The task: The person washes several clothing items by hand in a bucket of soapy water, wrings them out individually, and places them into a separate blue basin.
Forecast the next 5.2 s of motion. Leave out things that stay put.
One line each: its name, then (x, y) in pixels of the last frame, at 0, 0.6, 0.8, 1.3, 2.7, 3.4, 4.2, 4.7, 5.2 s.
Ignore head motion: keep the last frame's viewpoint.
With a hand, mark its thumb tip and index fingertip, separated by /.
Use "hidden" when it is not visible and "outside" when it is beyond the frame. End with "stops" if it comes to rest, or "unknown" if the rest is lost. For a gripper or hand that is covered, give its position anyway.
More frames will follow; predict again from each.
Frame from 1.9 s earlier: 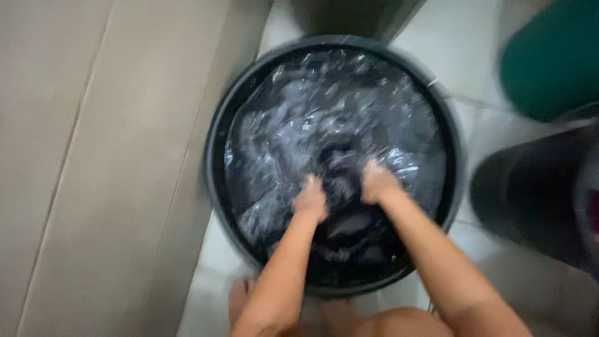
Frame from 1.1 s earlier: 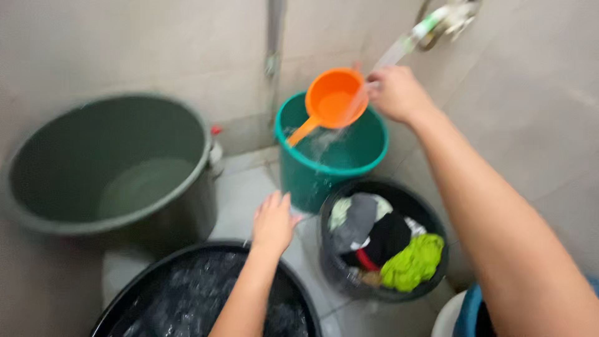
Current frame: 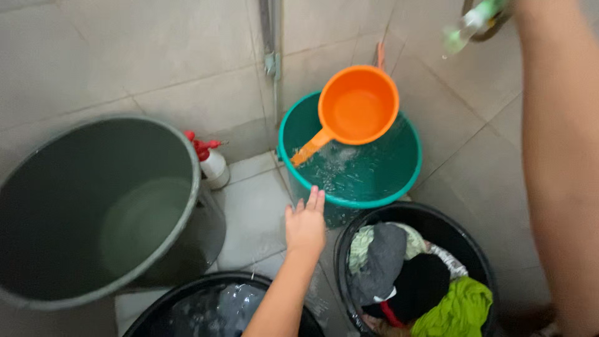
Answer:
left hand: (316, 219)/(319, 192) (277, 292)/(269, 272) outside outside outside outside outside outside outside

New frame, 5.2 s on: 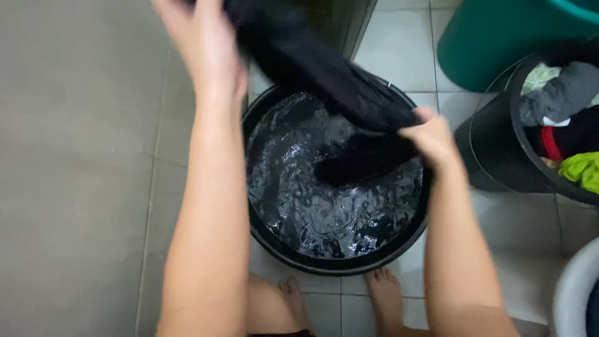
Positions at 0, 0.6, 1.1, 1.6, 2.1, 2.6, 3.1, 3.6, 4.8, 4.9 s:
dark navy garment: (337, 89) (333, 180) (353, 133) (362, 130) (362, 149) (361, 141) (360, 140) (362, 155) (389, 143) (385, 142)
left hand: outside (283, 187)/(283, 178) (350, 182)/(315, 131) (326, 122)/(334, 107) (321, 190)/(314, 145) (311, 122)/(306, 123) (375, 194)/(381, 189) (367, 213)/(365, 193) (385, 159)/(383, 146) (398, 193)/(399, 173)
right hand: (401, 132)/(408, 111) (369, 195)/(379, 179) (354, 141)/(353, 108) (406, 144)/(374, 136) (433, 124)/(398, 111) (417, 108)/(411, 99) (351, 119)/(348, 124) (350, 126)/(362, 123) (386, 122)/(374, 118) (373, 131)/(359, 123)

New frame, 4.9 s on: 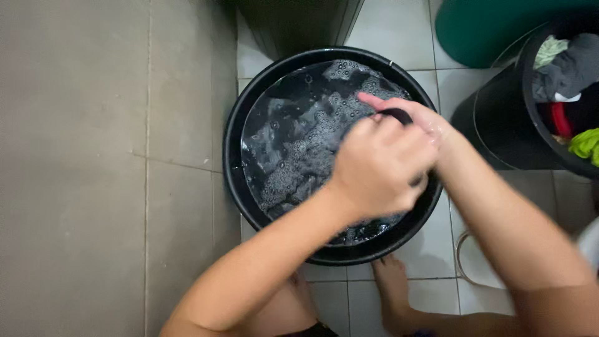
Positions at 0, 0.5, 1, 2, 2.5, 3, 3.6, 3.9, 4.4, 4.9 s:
dark navy garment: (397, 118) (382, 177) (358, 170) outside outside outside hidden hidden hidden hidden
gray garment: (567, 70) (567, 70) (567, 70) (567, 70) (567, 70) (549, 56) (439, 50) (333, 113) (299, 145) (289, 169)
left hand: (420, 175)/(424, 154) (431, 197)/(427, 203) (402, 191)/(395, 186) outside (583, 213)/outside (415, 128)/(417, 110) (427, 95)/(403, 57) (301, 125)/(282, 111) (285, 187)/(273, 199) (300, 188)/(284, 169)
right hand: (381, 106)/(364, 97) (345, 153)/(340, 156) (329, 136)/(330, 131) outside outside (490, 100)/(509, 67) (452, 65)/(456, 47) (387, 86)/(383, 73) (320, 134)/(337, 98) (315, 139)/(322, 132)

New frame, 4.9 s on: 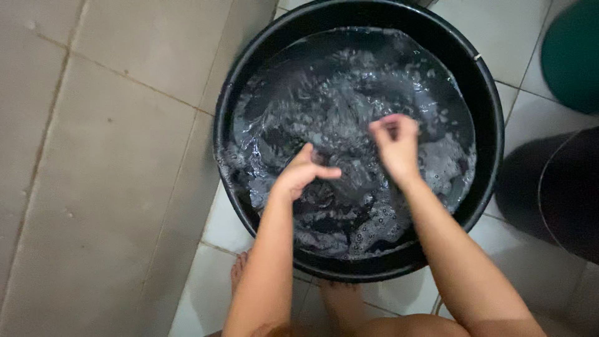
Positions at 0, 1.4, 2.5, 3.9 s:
gray garment: (337, 150) (348, 173) (340, 134) (346, 123)
left hand: (336, 173)/(322, 143) (337, 144)/(323, 134) (305, 121)/(339, 117) (354, 142)/(356, 124)
right hand: (373, 126)/(383, 121) (355, 147)/(363, 141) (331, 172)/(341, 153) (308, 158)/(321, 146)

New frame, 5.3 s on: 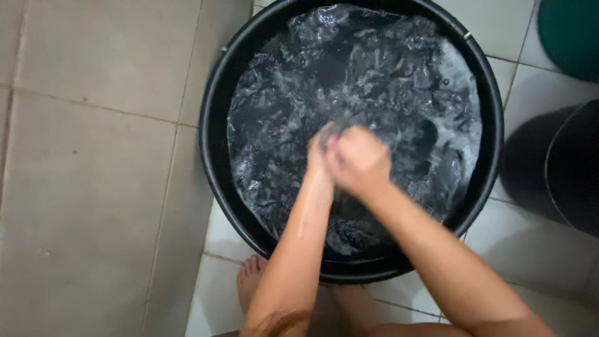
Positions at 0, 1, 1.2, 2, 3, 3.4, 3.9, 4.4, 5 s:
gray garment: (337, 136) (341, 132) (346, 167) (354, 161) (353, 142) (346, 155) (331, 133) (350, 171) (330, 131)
left hand: (329, 124)/(340, 123) (315, 148)/(286, 115) (322, 150)/(315, 132) (331, 121)/(337, 127) (295, 129)/(271, 106) (314, 130)/(317, 127) (323, 124)/(337, 123) (333, 130)/(314, 117) (317, 118)/(338, 116)
right hand: (333, 144)/(343, 154) (357, 133)/(364, 92) (338, 136)/(344, 103) (368, 106)/(372, 113) (391, 123)/(431, 93) (358, 139)/(366, 115) (331, 142)/(340, 150) (349, 142)/(359, 107) (306, 152)/(323, 157)

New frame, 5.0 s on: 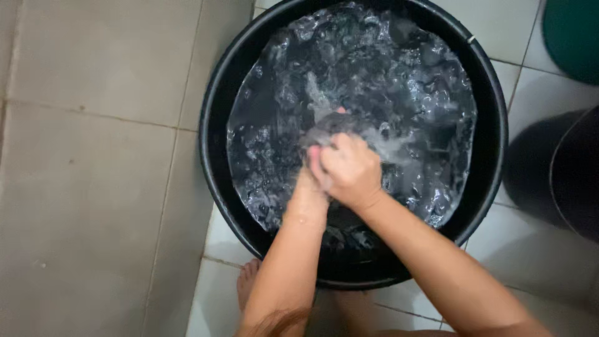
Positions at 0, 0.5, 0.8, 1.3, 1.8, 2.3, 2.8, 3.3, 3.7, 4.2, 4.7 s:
gray garment: (332, 133) (370, 135) (352, 160) (343, 166) (326, 152) (337, 146) (321, 164) (350, 168) (348, 172) (332, 153) (364, 158)
left hand: (320, 119)/(340, 117) (288, 116)/(274, 95) (332, 164)/(324, 152) (328, 152)/(305, 133) (306, 133)/(334, 126) (296, 123)/(278, 115) (279, 127)/(291, 121) (322, 133)/(330, 131) (333, 152)/(323, 147) (320, 135)/(340, 135) (320, 134)/(304, 118)
right hand: (308, 154)/(325, 159) (419, 138)/(430, 124) (364, 140)/(373, 125) (336, 166)/(343, 128) (303, 190)/(319, 183) (371, 127)/(410, 96) (328, 164)/(340, 148) (357, 128)/(366, 133) (346, 152)/(353, 123) (321, 160)/(329, 165) (413, 141)/(426, 120)

